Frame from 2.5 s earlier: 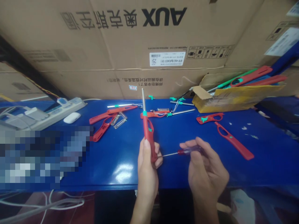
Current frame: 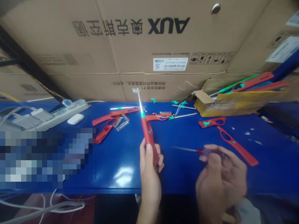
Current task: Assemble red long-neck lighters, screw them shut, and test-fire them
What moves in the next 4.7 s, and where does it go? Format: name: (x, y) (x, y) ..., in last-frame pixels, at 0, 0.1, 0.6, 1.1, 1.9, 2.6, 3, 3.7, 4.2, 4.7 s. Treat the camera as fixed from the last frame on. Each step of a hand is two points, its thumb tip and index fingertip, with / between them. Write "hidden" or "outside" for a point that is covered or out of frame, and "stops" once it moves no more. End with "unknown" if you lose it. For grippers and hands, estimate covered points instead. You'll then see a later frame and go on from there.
assembled red long-neck lighter: (147, 128) (145, 127) (196, 133) (204, 144) (179, 143) (178, 142) (179, 142) (217, 110) (246, 85) (241, 84)
small purple-handled screwdriver: (199, 151) (195, 140) (172, 133) stops
left hand: (152, 141)/(154, 139) (153, 141)/(152, 137) (183, 162)/(179, 138) (192, 169)/(197, 177) (184, 163)/(191, 173) (184, 163)/(189, 174) (185, 162)/(194, 171) (193, 170)/(198, 164) (192, 170)/(190, 151) (187, 168)/(191, 155)
right hand: (210, 152)/(217, 147) (197, 146)/(200, 139) (181, 150)/(174, 138) (197, 150)/(202, 162) (183, 152)/(188, 161) (182, 151)/(187, 162) (179, 149)/(190, 162) unknown

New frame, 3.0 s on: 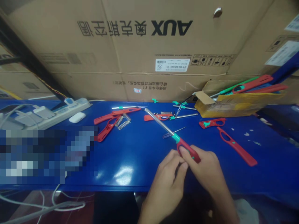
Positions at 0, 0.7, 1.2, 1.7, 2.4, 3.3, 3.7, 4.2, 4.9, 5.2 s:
assembled red long-neck lighter: (179, 142) (217, 111) (245, 87) (241, 85) stops
red lighter shell half: (107, 129) (107, 129) (107, 129) (107, 129) (105, 134) (171, 143) stops
metal nozzle tube with green collar and wires: (185, 116) (185, 116) (185, 116) (185, 116) (185, 116) (185, 116) (185, 116) (188, 106) (153, 110) (155, 114)
left hand: (186, 161)/(195, 170) (194, 168)/(199, 162) (193, 168)/(191, 150) (188, 166)/(192, 154) (158, 176)/(190, 173) (179, 155)/(182, 150) (184, 116)/(183, 118) (176, 112)/(178, 114) (164, 115)/(164, 114) (161, 110)/(169, 116)

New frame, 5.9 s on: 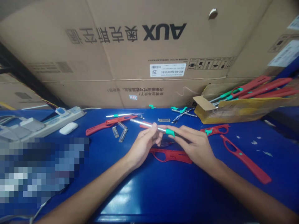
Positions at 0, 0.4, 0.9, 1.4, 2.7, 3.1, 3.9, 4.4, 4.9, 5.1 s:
metal nozzle tube with green collar and wires: (153, 127) (157, 128) (159, 131) (161, 130) (157, 126) (157, 128) stops
left hand: (158, 124)/(166, 134) (151, 120)/(151, 115) (161, 138)/(167, 128) (160, 135)/(165, 127) (157, 130)/(161, 126) (157, 131)/(162, 128) stops
right hand: (172, 137)/(165, 128) (172, 137)/(166, 128) (170, 141)/(169, 131) (176, 134)/(172, 130) (178, 129)/(174, 127) (180, 131)/(172, 128) stops

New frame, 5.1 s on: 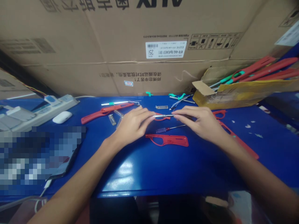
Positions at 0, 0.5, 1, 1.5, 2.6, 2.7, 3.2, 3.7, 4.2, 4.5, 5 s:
red lighter shell half: (167, 140) (167, 140) (167, 140) (167, 140) (167, 140) (167, 140) (167, 140) (166, 137) (169, 130) (169, 130) (167, 131)
metal nozzle tube with green collar and wires: (154, 116) (154, 116) (156, 117) (158, 121) (157, 120) (157, 119) (151, 116) (146, 117) (145, 122) (145, 124) (142, 130)
left hand: (154, 118)/(158, 115) (155, 119)/(160, 116) (158, 121)/(163, 117) (160, 123)/(165, 121) (162, 120)/(164, 121) (161, 119)/(164, 117) (158, 118)/(166, 108) (152, 117)/(156, 111) (155, 122)/(160, 115) (153, 124)/(158, 117) (152, 135)/(154, 129)
right hand: (176, 116)/(171, 115) (176, 117)/(173, 116) (173, 118)/(172, 118) (170, 125)/(174, 121) (173, 121)/(168, 120) (172, 123)/(165, 117) (172, 122)/(169, 100) (173, 143)/(172, 133) (175, 122)/(169, 118) (174, 121)/(171, 113) (170, 129)/(167, 128)

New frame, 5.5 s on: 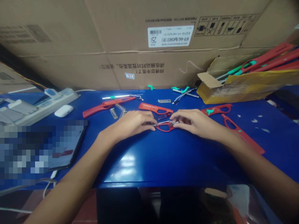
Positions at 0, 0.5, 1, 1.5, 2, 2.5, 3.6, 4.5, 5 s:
left hand: (155, 129)/(158, 126) (155, 127)/(156, 126) (155, 129)/(156, 126) (158, 130)/(159, 127) (157, 129)/(159, 124) (158, 129)/(161, 123) (157, 125)/(156, 126) (129, 101)/(128, 101) (153, 93)/(151, 94)
right hand: (172, 125)/(171, 123) (172, 123)/(170, 125) (171, 117)/(171, 120) (179, 125)/(177, 120) (177, 126)/(177, 129) (177, 131)/(179, 131) (169, 133)/(162, 128) (187, 102)/(181, 103) (182, 106)/(177, 106)

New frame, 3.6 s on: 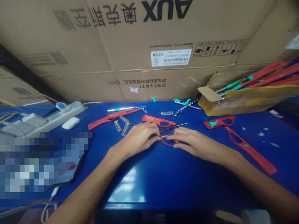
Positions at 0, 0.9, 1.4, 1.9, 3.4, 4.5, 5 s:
red lighter shell half: (172, 140) (177, 138) (177, 138) (177, 138) (182, 138) (178, 138) (178, 138)
small green trigger piece: (154, 100) (154, 100) (154, 100) (152, 97) (172, 140) stops
left hand: (161, 138)/(159, 138) (134, 114)/(133, 113) (156, 106)/(154, 107) (155, 98)/(151, 99) (170, 136)/(167, 137) (168, 136)/(166, 136) (170, 134)/(168, 136)
right hand: (173, 146)/(166, 141) (190, 116)/(184, 116) (185, 119)/(180, 119) (182, 121)/(178, 122) (183, 143)/(183, 136) (181, 141)/(183, 136) (181, 142)/(183, 138)

